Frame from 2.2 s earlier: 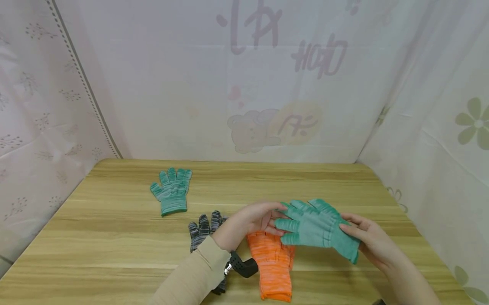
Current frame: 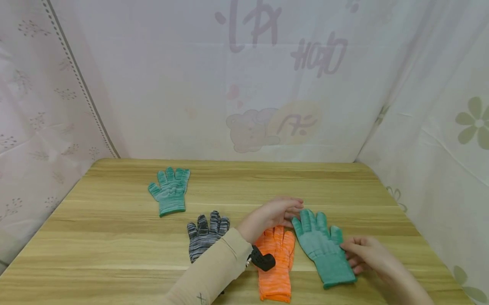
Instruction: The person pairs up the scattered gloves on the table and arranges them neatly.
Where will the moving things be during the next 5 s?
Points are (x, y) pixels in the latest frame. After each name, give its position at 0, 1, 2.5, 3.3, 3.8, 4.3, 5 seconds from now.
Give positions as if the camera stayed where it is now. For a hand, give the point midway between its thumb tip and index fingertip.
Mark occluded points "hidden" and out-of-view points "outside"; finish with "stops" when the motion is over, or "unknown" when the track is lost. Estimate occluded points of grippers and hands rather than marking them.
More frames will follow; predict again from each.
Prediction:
left hand: (312, 203) (314, 203) (312, 202) (296, 197) (274, 194) (245, 186) (194, 173)
right hand: (349, 250) (353, 261) (352, 256) (340, 222) (329, 200) (303, 193) (265, 178)

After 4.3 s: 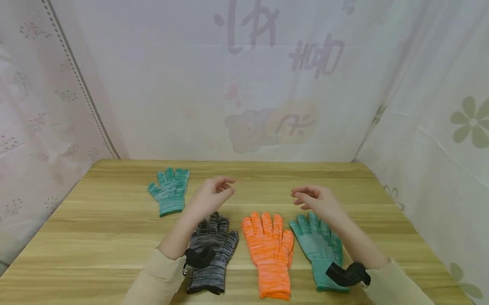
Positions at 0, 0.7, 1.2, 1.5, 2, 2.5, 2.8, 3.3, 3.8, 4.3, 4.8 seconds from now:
left hand: (244, 185) (194, 173) (171, 173) (162, 177) (152, 182) (152, 185) (154, 185) (158, 187) (164, 192) (168, 192) (169, 187)
right hand: (302, 192) (264, 177) (242, 175) (231, 174) (216, 175) (206, 177) (202, 179) (200, 180) (198, 182) (196, 184) (190, 190)

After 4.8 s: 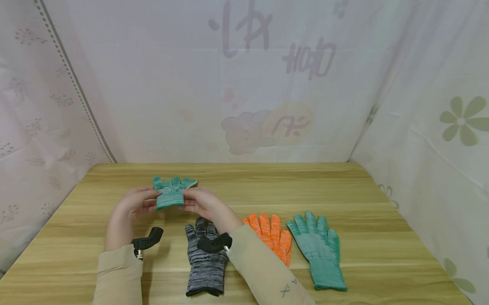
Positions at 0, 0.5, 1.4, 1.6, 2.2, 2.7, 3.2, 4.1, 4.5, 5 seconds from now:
green knit glove: (171, 191) (176, 190) (185, 187) (188, 187) (204, 188) (219, 189) (232, 193) (258, 208) (269, 214) (277, 218)
left hand: (167, 190) (169, 185) (175, 178) (177, 176) (200, 178) (215, 180) (227, 183) (253, 196) (264, 201) (273, 205)
right hand: (188, 192) (193, 190) (204, 187) (207, 187) (225, 185) (241, 188) (254, 191) (281, 200) (295, 201) (303, 203)

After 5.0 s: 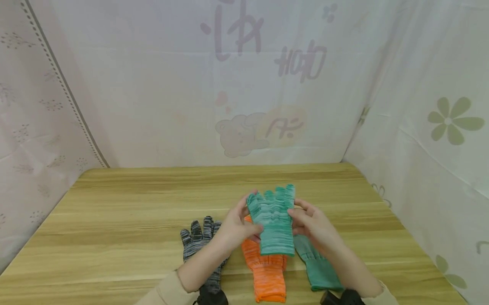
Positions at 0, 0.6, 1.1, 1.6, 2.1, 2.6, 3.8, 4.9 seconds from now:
green knit glove: (274, 219) (286, 226) (295, 231) (303, 236) (312, 242) (318, 246) (318, 248) (316, 244)
left hand: (269, 207) (279, 212) (290, 219) (300, 226) (309, 229) (312, 232) (308, 238) (313, 241)
right hand: (299, 204) (310, 212) (318, 216) (321, 216) (333, 231) (336, 232) (337, 238) (332, 234)

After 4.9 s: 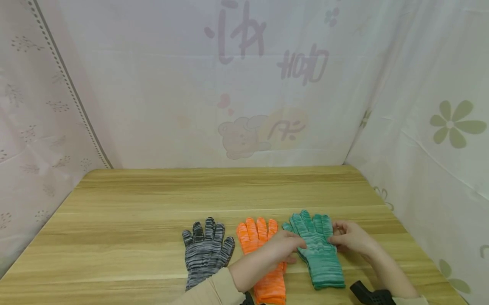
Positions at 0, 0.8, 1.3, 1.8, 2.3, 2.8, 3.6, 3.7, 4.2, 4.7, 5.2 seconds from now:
left hand: (315, 243) (310, 238) (311, 244) (309, 266) (312, 263) (317, 267) (317, 268) (318, 269) (317, 265) (306, 229) (298, 219)
right hand: (334, 237) (340, 230) (342, 243) (342, 256) (342, 258) (342, 257) (341, 255) stops

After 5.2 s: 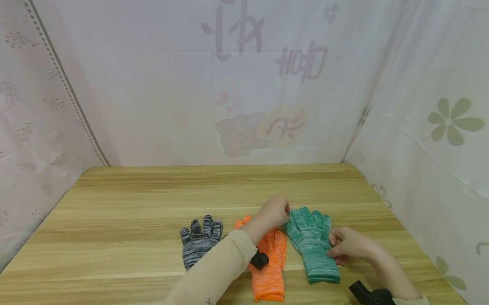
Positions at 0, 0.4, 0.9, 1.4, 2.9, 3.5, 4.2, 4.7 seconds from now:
green knit glove: (313, 242) (313, 242) (314, 242) (313, 242) (315, 236) (316, 226) (315, 226) (310, 224)
left hand: (296, 217) (293, 217) (297, 226) (291, 224) (300, 225) (313, 216) (318, 205) (318, 211)
right hand: (338, 251) (338, 252) (338, 251) (338, 252) (336, 231) (332, 222) (327, 222) (320, 229)

